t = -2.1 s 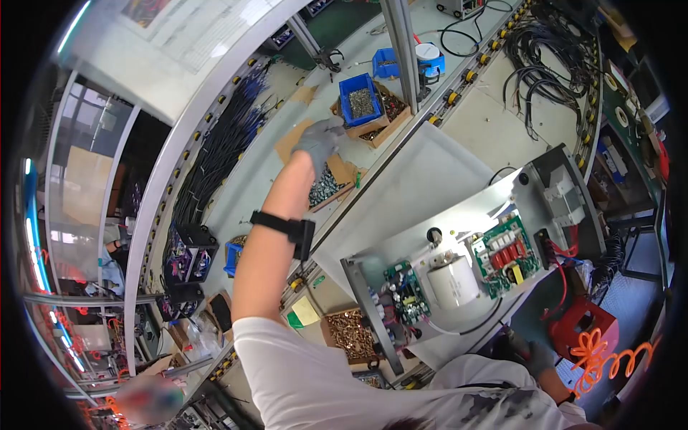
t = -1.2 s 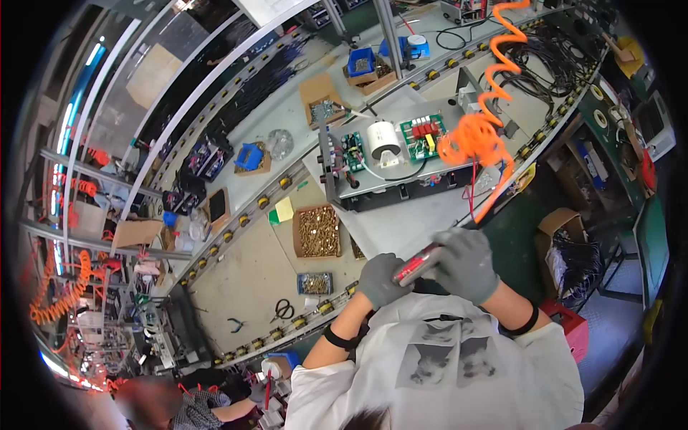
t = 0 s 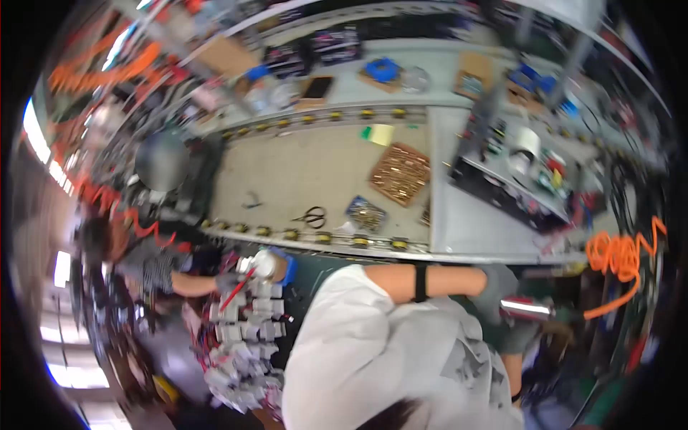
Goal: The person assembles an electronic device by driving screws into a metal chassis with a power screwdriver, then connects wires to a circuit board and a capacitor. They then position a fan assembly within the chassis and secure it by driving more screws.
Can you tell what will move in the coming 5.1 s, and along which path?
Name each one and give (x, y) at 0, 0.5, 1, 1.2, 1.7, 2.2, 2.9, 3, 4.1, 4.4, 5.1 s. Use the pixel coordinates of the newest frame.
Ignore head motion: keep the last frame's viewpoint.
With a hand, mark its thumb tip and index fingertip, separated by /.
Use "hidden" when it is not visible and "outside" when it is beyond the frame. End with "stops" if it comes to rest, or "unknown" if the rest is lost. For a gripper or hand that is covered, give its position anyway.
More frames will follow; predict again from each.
red and silver power screwdriver: (525, 310) (515, 314) (540, 307) (540, 309) (533, 306) (528, 313) (530, 306) (529, 296) (517, 234) (512, 210) (515, 205)
thick red wire: (563, 231) (563, 231) (563, 231) (563, 231) (563, 231) (563, 231) (551, 212) (556, 206) (555, 200) (550, 190) (556, 187)
left hand: (494, 321)/(498, 308) (496, 307)/(497, 300) (517, 250)/(519, 241) (531, 242)/(528, 244) (536, 240)/(530, 253) (534, 261)/(532, 261) (514, 211)/(512, 210) (518, 197)/(516, 196) (511, 188)/(520, 185) (510, 169)/(514, 157) (528, 169)/(543, 144)
right hand: (539, 310)/(526, 299) (523, 313)/(539, 291) (529, 330)/(530, 325) (531, 331)/(531, 327) (527, 332)/(531, 326) (521, 337)/(522, 334) (514, 329)/(519, 324) (514, 320)/(519, 314) (504, 252)/(501, 255) (495, 222)/(498, 227) (507, 205)/(503, 217)

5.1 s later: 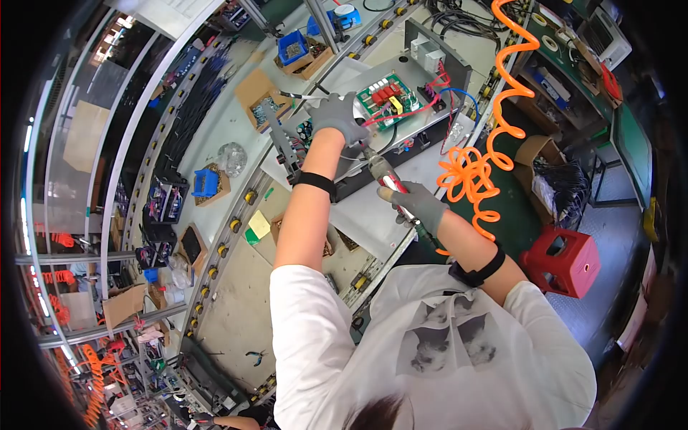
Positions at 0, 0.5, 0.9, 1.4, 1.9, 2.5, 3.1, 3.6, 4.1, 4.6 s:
red and silver power screwdriver: (388, 180) (382, 179) (383, 178) (391, 187) (459, 225) (465, 235) (456, 219) (448, 212) (461, 177) (487, 144)
left hand: (364, 136)/(351, 96) (362, 132)/(354, 103) (363, 129)/(354, 101) (376, 135)/(374, 118) (375, 108)/(369, 111) (311, 252)/(306, 249) (321, 247)/(317, 246) (309, 250)/(303, 248) (353, 213)/(344, 208) (420, 173)/(413, 173)
right hand: (381, 195)/(392, 197) (371, 190)/(384, 204) (371, 187)/(384, 200) (383, 207)/(395, 205) (457, 247)/(466, 245) (471, 250)/(470, 245) (460, 232)/(461, 228) (455, 230)/(460, 217) (480, 194)/(477, 176) (516, 154)/(502, 140)

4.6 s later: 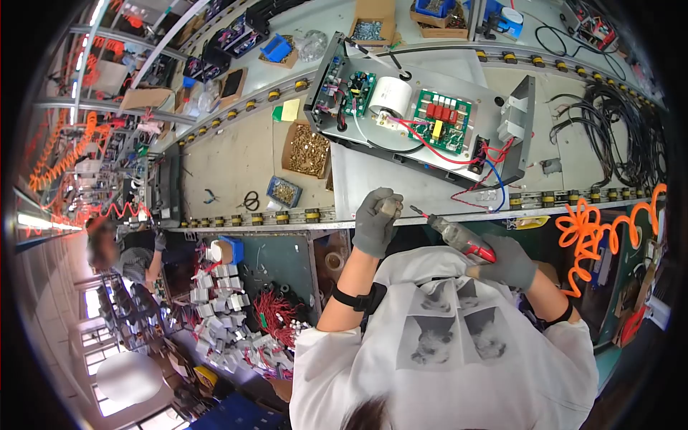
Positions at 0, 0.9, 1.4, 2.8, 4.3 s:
red and silver power screwdriver: (464, 240) (451, 227) (443, 222) (548, 220) (477, 183)
metal chassis with circuit boards: (417, 120) (417, 120) (417, 120) (417, 120) (385, 105)
blue wire: (501, 187) (501, 187) (501, 187) (485, 190) hidden
left hand: (389, 199)/(390, 193) (393, 197)/(388, 192) (382, 186)/(379, 178) (480, 227)/(480, 222) (361, 19)/(358, 3)
right hand: (469, 274)/(481, 251) (457, 259)/(468, 234) (448, 253)/(456, 229) (532, 248)/(538, 231) (475, 217)/(469, 187)

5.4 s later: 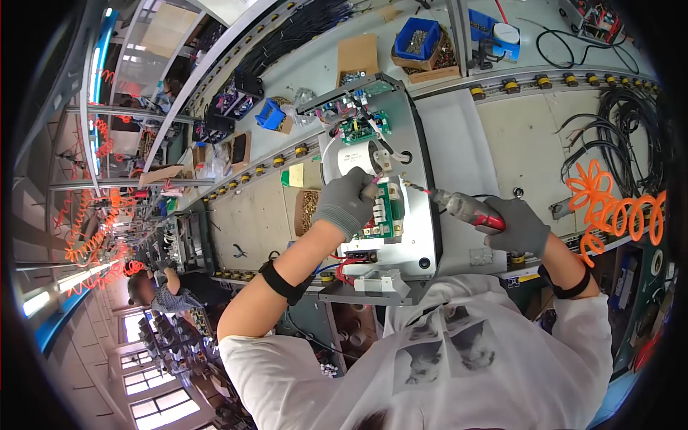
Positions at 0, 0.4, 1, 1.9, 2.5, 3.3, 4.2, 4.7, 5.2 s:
red and silver power screwdriver: (472, 212) (458, 204) (440, 175) (434, 144) (490, 176) (514, 281) (495, 311) (473, 308) (451, 305)
metal chassis with circuit boards: (378, 193) (378, 193) (378, 193) (378, 193) (378, 193) (385, 185) (406, 198) stops
blue wire: hidden hidden (362, 247) (368, 260) (456, 180) stops
left hand: (371, 186)/(364, 183) (383, 183)/(374, 186) (388, 186)/(382, 181) (391, 190)/(385, 188) (348, 253)/(340, 233) (435, 306)/(407, 300) unknown
right hand: (492, 238)/(487, 212) (478, 231)/(474, 207) (453, 201)/(457, 180) (453, 159)/(452, 141) (498, 200)/(502, 177) (505, 304)/(515, 297) (491, 334)/(501, 316) unknown

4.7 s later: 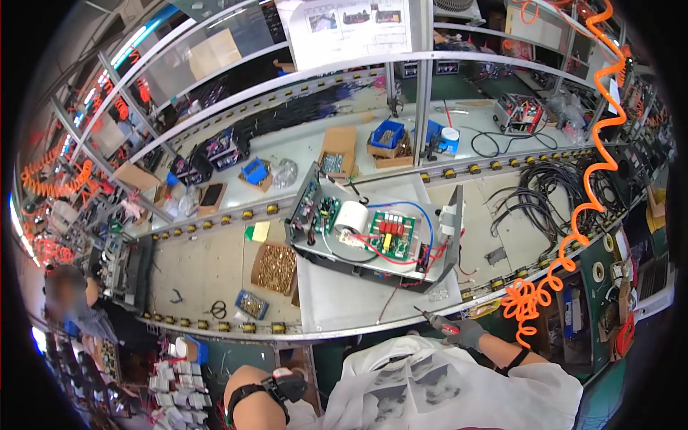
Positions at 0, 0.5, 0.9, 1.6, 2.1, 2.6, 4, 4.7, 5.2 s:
red and silver power screwdriver: (439, 327) (418, 327) (396, 326) (311, 300) (286, 296) (329, 298) (363, 299) (374, 295) (378, 288)

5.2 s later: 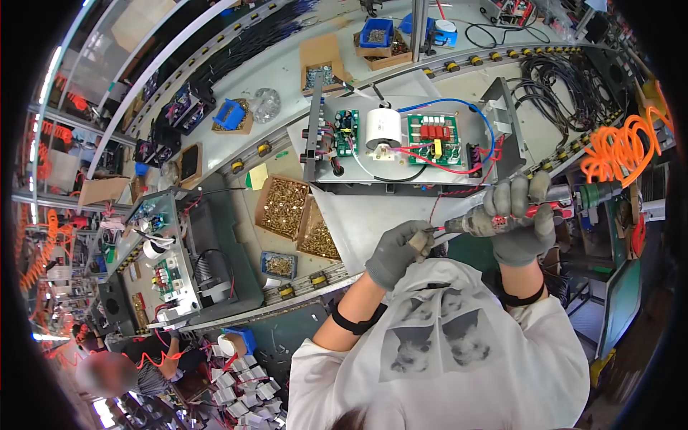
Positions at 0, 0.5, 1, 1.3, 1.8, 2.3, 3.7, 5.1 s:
red and silver power screwdriver: (501, 218) (505, 218) (490, 213) (478, 207) (461, 196) (435, 200) (490, 199) (504, 158)
left hand: (423, 234)/(430, 229) (425, 224)/(434, 228) (423, 223)/(430, 220) (413, 219)/(421, 220) (399, 221)/(408, 221) (376, 234)/(381, 228) (417, 231)/(425, 224) (428, 194)/(438, 187)
right hand: (548, 209)/(538, 198) (543, 209)/(535, 201) (529, 184)/(517, 196) (522, 177)/(510, 182) (497, 158)/(479, 157) (465, 162)/(447, 158) (533, 162)/(520, 153) (538, 125)/(516, 123)

